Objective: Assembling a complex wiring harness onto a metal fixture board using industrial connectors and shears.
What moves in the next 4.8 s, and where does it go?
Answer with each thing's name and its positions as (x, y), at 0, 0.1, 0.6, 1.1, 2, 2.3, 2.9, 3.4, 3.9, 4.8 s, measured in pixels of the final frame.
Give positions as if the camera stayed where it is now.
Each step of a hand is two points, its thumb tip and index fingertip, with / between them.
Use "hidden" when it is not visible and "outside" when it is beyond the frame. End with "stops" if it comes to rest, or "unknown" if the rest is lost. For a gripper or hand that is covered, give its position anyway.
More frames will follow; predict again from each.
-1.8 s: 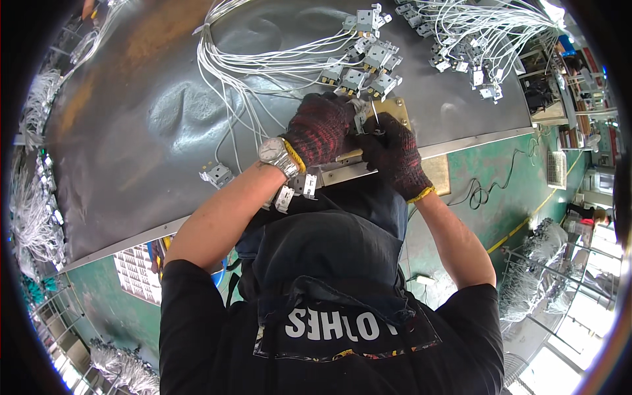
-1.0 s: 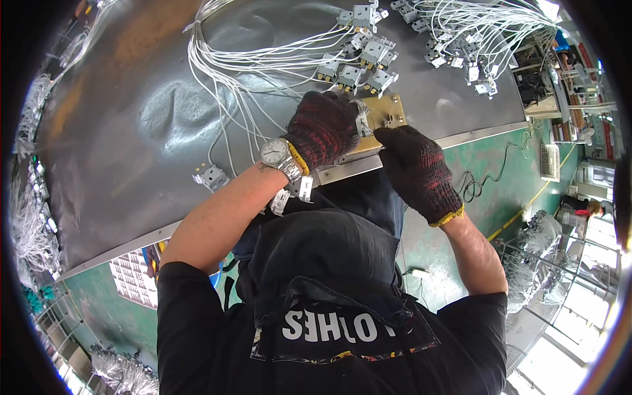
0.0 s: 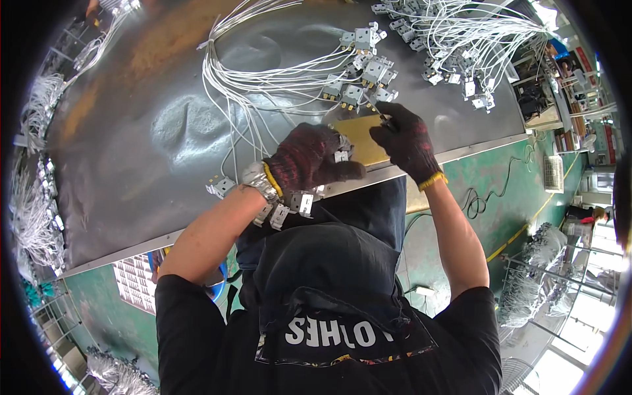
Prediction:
bundle of white wires with metal connectors: (275, 84) (270, 85) (264, 80) (258, 76) (262, 83) (272, 85) (276, 82) stops
thin metal hand tool: (381, 116) (371, 108) hidden hidden (370, 116) (370, 122) (373, 125) (364, 135) (363, 138) (367, 146)
left hand: (358, 176)/(332, 156) (350, 177)/(322, 165) (332, 152)/(310, 137) (328, 147)/(306, 130) (333, 165)/(313, 145) (331, 169)/(321, 145) (343, 172)/(325, 149) (341, 168)/(323, 150) (338, 167)/(327, 144) (351, 155)/(345, 135)
right hand: (374, 129)/(378, 108) (364, 118)/(370, 96) (335, 114)/(344, 97) (331, 105)/(336, 93) (352, 131)/(351, 126) (356, 144)/(360, 139) (359, 145)/(365, 139) (355, 152)/(361, 145) (356, 151)/(361, 146) (385, 161)/(377, 147)

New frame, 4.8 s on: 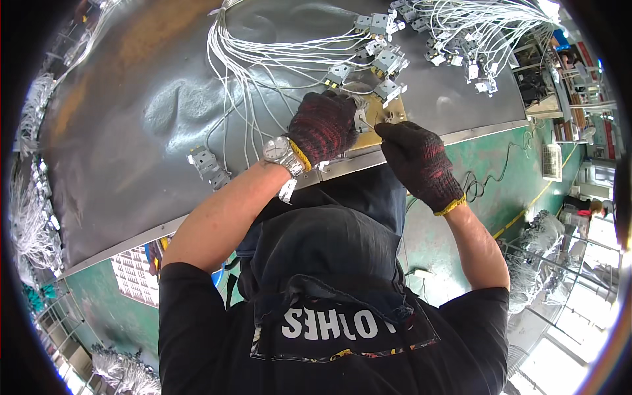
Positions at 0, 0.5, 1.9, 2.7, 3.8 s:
bundle of white wires with metal connectors: (274, 57) (275, 55) (259, 53) (289, 66) (288, 64)
thin metal hand tool: (370, 125) (370, 121) (340, 86) (372, 106) (368, 112)
left hand: (353, 135)/(346, 114) (354, 129)/(345, 111) (318, 127)/(298, 96) (340, 155)/(337, 119) (355, 138)/(353, 111)
right hand: (389, 142)/(381, 127) (383, 135)/(377, 123) (332, 107)/(331, 88) (359, 122)/(357, 110) (359, 130)/(355, 117)

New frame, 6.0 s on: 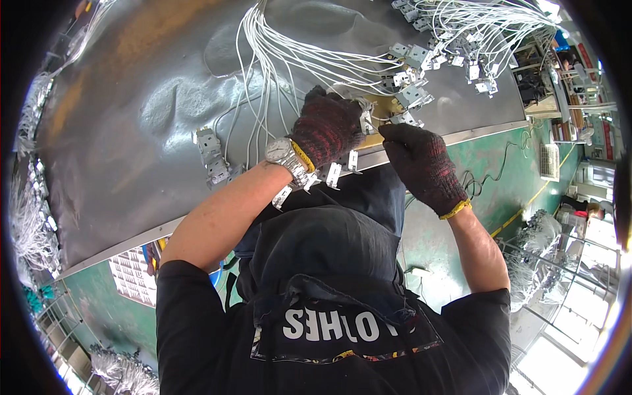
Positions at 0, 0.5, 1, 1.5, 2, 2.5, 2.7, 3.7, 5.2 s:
bundle of white wires with metal connectors: (294, 59) (291, 61) (291, 62) (290, 63) (292, 63) (289, 59) (292, 61) (269, 57) (267, 60)
thin metal hand tool: (378, 122) (378, 122) (379, 120) (377, 119) (378, 121) (378, 120) (380, 121) (373, 113) (365, 127)
left hand: (357, 136)/(352, 115) (357, 132)/(351, 116) (360, 140)/(353, 117) (358, 133)/(356, 116) (362, 140)/(355, 111) (360, 133)/(349, 123) (363, 138)/(353, 122) (332, 141)/(324, 117) (353, 141)/(343, 124)
right hand: (388, 141)/(382, 129) (391, 142)/(385, 129) (392, 141)/(387, 129) (392, 143)/(387, 130) (392, 141)/(385, 129) (389, 137)/(384, 125) (394, 142)/(390, 126) (364, 129)/(369, 118) (376, 152)/(368, 125)

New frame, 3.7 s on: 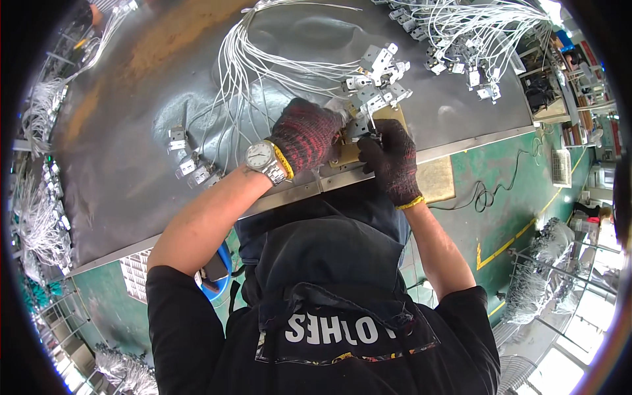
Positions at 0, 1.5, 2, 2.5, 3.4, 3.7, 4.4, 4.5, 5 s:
bundle of white wires with metal connectors: (272, 74) (271, 77) (270, 76) (273, 73) (265, 75) (256, 70) (257, 76) stops
thin metal hand tool: (372, 124) (364, 139) (369, 142) (369, 135) hidden hidden (371, 135) (376, 133) (378, 119)
left hand: (334, 153)/(326, 130) (354, 153)/(344, 136) (352, 148)/(347, 129) (359, 144)/(347, 127) (320, 198)/(292, 170) (290, 198)/(265, 186) (325, 140)/(324, 128) (329, 140)/(330, 126) (338, 140)/(346, 119)
right hand: (364, 140)/(369, 130) (376, 162)/(367, 137) (389, 160)/(379, 144) (383, 153)/(377, 141) (356, 65)/(356, 54) (382, 65)/(382, 52) (353, 158)/(350, 146) (359, 151)/(355, 141) (363, 139)/(365, 132)

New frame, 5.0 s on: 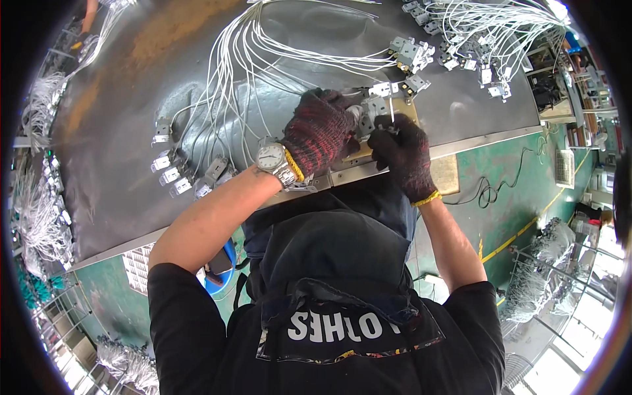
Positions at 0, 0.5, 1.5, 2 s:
thin metal hand tool: (392, 114) (394, 111) (375, 131) (387, 137)
left hand: (350, 134)/(359, 112) (347, 136)/(360, 109) (363, 143)/(355, 117) (368, 140)/(367, 118)
right hand: (376, 134)/(378, 126) (376, 132)/(377, 125) (372, 147)/(369, 131) (406, 156)/(396, 134)

